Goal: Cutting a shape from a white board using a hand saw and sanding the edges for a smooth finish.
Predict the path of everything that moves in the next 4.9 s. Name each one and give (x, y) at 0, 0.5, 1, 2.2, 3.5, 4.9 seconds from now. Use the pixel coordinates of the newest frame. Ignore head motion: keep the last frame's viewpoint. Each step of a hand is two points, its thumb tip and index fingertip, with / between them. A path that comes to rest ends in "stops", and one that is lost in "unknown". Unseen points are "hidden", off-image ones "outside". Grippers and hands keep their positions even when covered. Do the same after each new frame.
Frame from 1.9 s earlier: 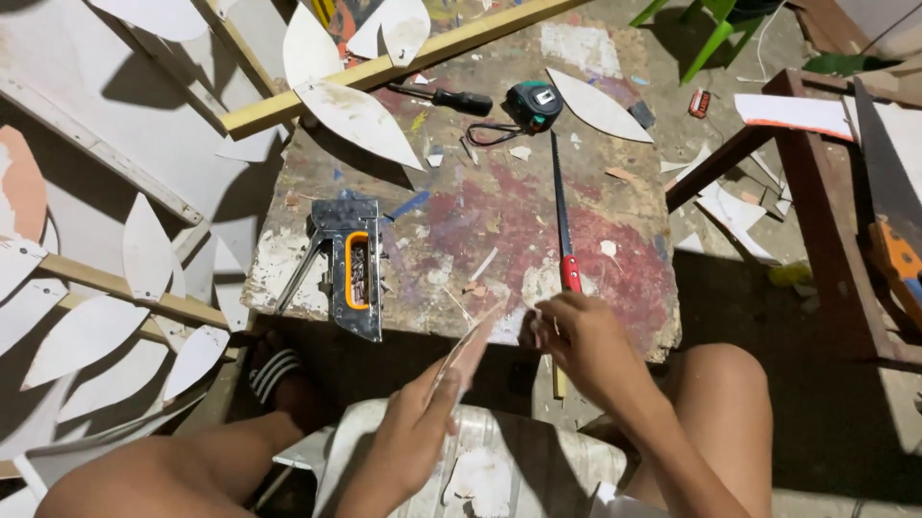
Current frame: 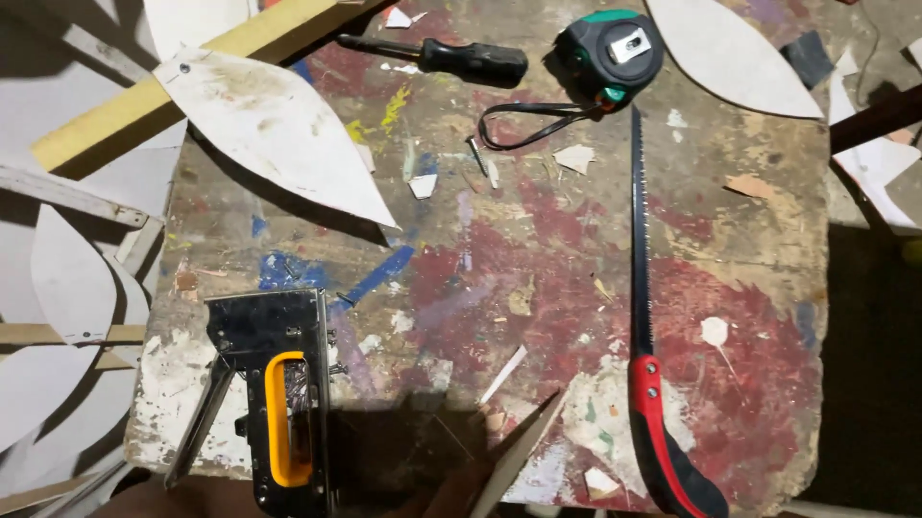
leaf-shaped white board with peach patch: hidden hidden (488, 456) outside outside outside
right hand: (555, 441)/(553, 434) (556, 485)/(555, 478) (574, 471)/(576, 466) outside/(603, 516) outside outside

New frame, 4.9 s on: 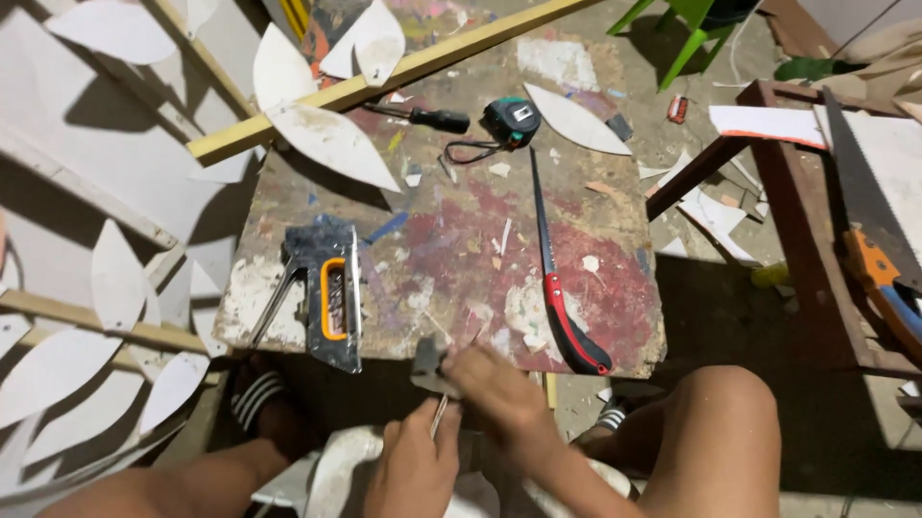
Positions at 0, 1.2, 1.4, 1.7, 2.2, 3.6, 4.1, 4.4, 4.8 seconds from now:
leaf-shaped white board with peach patch: (445, 400) (456, 401) (459, 391) (461, 386) (451, 395) (440, 405) (462, 400) (467, 385) (485, 383)
dark sandpaper piece: (431, 366) (453, 355) (444, 366) (453, 348) (455, 332) (425, 364) (520, 311) (538, 432) (545, 434)
left hand: (452, 409)/(447, 408) (459, 407)/(455, 381) (461, 409)/(458, 413) (466, 399)/(461, 399) (467, 415)/(463, 388) (446, 410)/(439, 423) (446, 422)/(467, 376) (447, 419)/(451, 371) (446, 389)/(444, 362)
right hand: (462, 405)/(447, 369) (519, 383)/(472, 348) (484, 395)/(467, 368) (508, 364)/(479, 336) (491, 364)/(476, 342) (459, 404)/(439, 374) (548, 350)/(529, 323) (513, 390)/(519, 406) (524, 374)/(544, 416)

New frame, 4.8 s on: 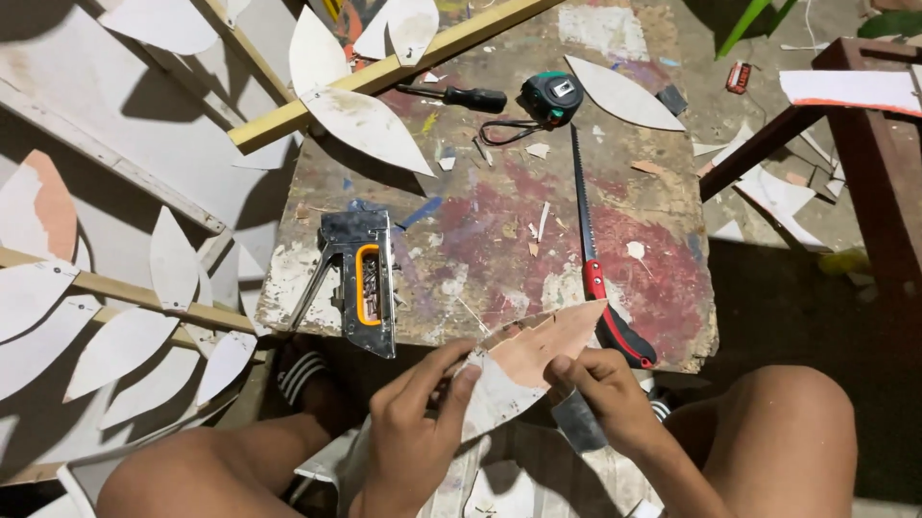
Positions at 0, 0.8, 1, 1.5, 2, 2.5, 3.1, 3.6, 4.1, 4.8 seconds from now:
leaf-shaped white board with peach patch: (516, 367) (521, 375) (557, 328) (555, 362) (539, 372) (529, 384) (526, 392) (552, 359) (570, 370) (548, 378)
dark sandpaper piece: (578, 420) (555, 450) (584, 396) (589, 444) (579, 452) (567, 460) (556, 465) (573, 447) (614, 452) (587, 459)
left hand: (474, 372)/(473, 345) (469, 366)/(474, 350) (499, 389)/(506, 384) (484, 378)/(478, 368) (472, 367)/(480, 340) (459, 370)/(465, 355) (449, 376)/(453, 380) (485, 379)/(484, 384) (492, 378)/(483, 357) (471, 371)/(471, 360)
right hand: (557, 359)/(578, 402) (532, 378)/(565, 431) (576, 335)/(585, 385) (566, 379)/(551, 393) (552, 394)/(597, 430) (539, 402)/(590, 438) (530, 407)/(568, 447) (566, 367)/(595, 430) (585, 377)/(569, 399) (568, 383)/(626, 429)

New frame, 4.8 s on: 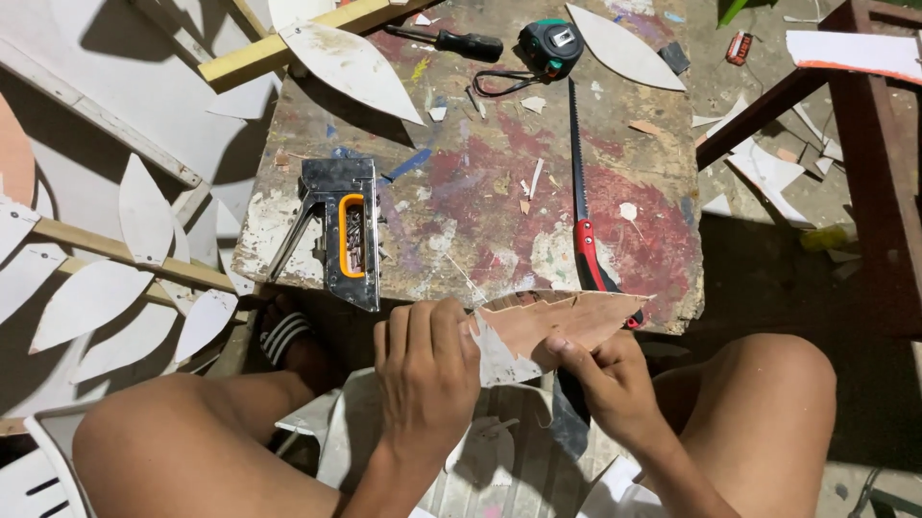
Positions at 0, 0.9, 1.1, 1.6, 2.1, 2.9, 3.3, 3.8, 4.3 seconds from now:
leaf-shaped white board with peach patch: (536, 334) (566, 315) (568, 318) (577, 287) (577, 304) (556, 310) (560, 291) (556, 295) (562, 305)
dark sandpaper piece: (571, 414) (601, 404) (597, 404) (606, 378) (611, 391) (613, 382) (608, 381) (605, 387) (600, 397)
left hand: (458, 323)/(458, 313) (458, 317)/(458, 302) (487, 325)/(487, 304) (522, 346)/(527, 343) (498, 326)/(488, 298) (492, 379)/(517, 326) (444, 323)/(431, 322) (434, 318)/(430, 318) (430, 316)/(423, 341)
right hand: (556, 340)/(611, 386) (594, 313)/(611, 370) (583, 322)/(610, 376) (603, 288)/(610, 349) (603, 306)/(587, 347) (599, 302)/(596, 358) (604, 296)/(599, 362) (589, 309)/(585, 358) (577, 327)/(563, 333)

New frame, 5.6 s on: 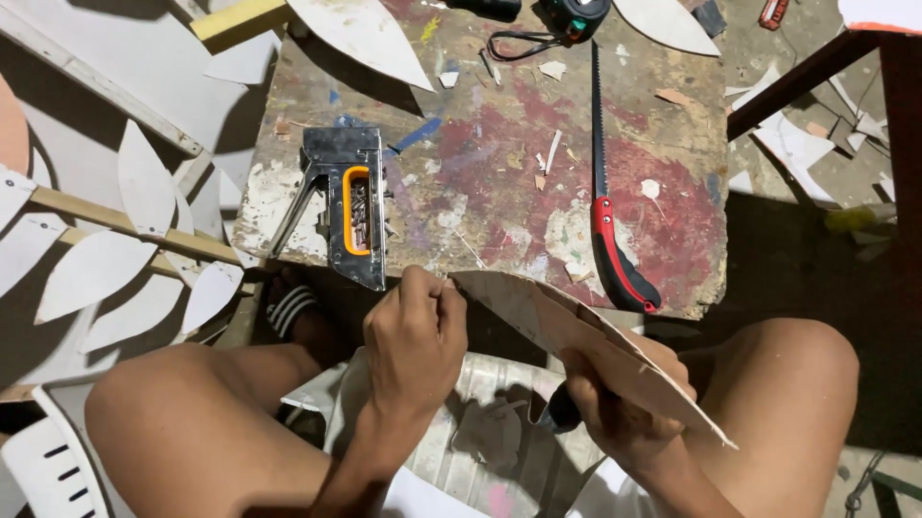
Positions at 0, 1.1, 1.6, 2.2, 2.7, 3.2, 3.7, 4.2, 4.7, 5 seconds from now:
leaf-shaped white board with peach patch: (583, 342) (589, 277) (544, 285) (560, 294) (536, 268) (515, 255) stops
dark sandpaper piece: (562, 410) (636, 370) (639, 320) (642, 275) (589, 292) (581, 296) (571, 304) (582, 318) (574, 310) (610, 287)
left hand: (442, 284)/(441, 304) (488, 308)/(511, 290) (471, 326)/(489, 296) (523, 358)/(514, 343) (517, 286)/(515, 262) (576, 320)/(558, 294) (554, 316)/(549, 289) (578, 326)/(569, 308) (548, 303)/(536, 288) (477, 310)/(453, 291)
right hand: (575, 368)/(613, 373) (614, 286)/(631, 340) (625, 303)/(619, 330) (647, 271)/(633, 258) (621, 289)/(600, 288) (597, 291)/(600, 296) (591, 296)/(581, 297) (590, 307)/(588, 300) (584, 301)/(567, 289) (621, 283)/(613, 275)

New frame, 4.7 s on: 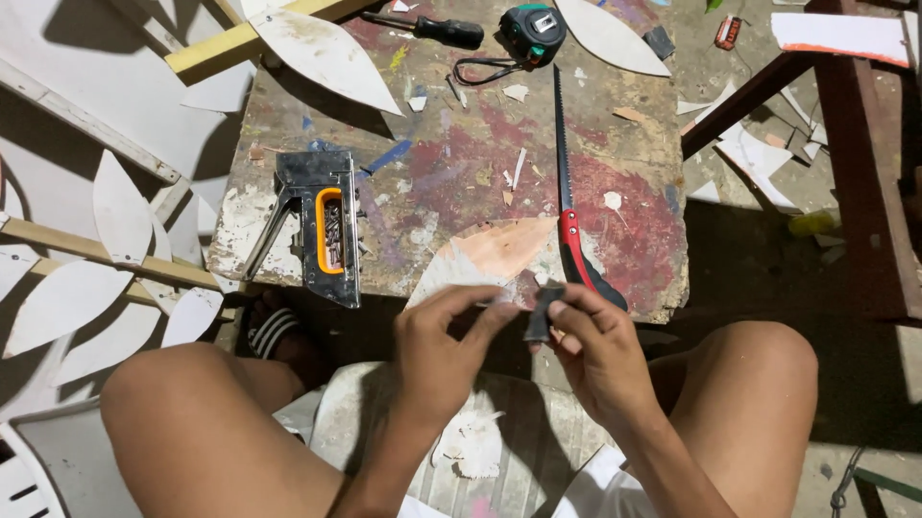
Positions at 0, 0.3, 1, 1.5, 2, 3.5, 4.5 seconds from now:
leaf-shaped white board with peach patch: (483, 259) (482, 264) (511, 306) (520, 293) (515, 290) (473, 330) (481, 353)
dark sandpaper piece: (542, 315) (575, 291) (559, 269) (557, 249) (545, 246) (515, 306) (519, 289)
left hand: (514, 308)/(504, 295) (451, 321)/(427, 302) (494, 345)/(508, 312) (502, 334)/(515, 290) (510, 330)/(502, 292) (491, 323)/(489, 289) (499, 331)/(493, 297)
right hand: (551, 306)/(534, 295) (585, 287)/(577, 280) (582, 296)/(572, 270) (561, 277)/(567, 246) (562, 285)/(548, 255) (531, 315)/(522, 279) (533, 317)/(524, 282)

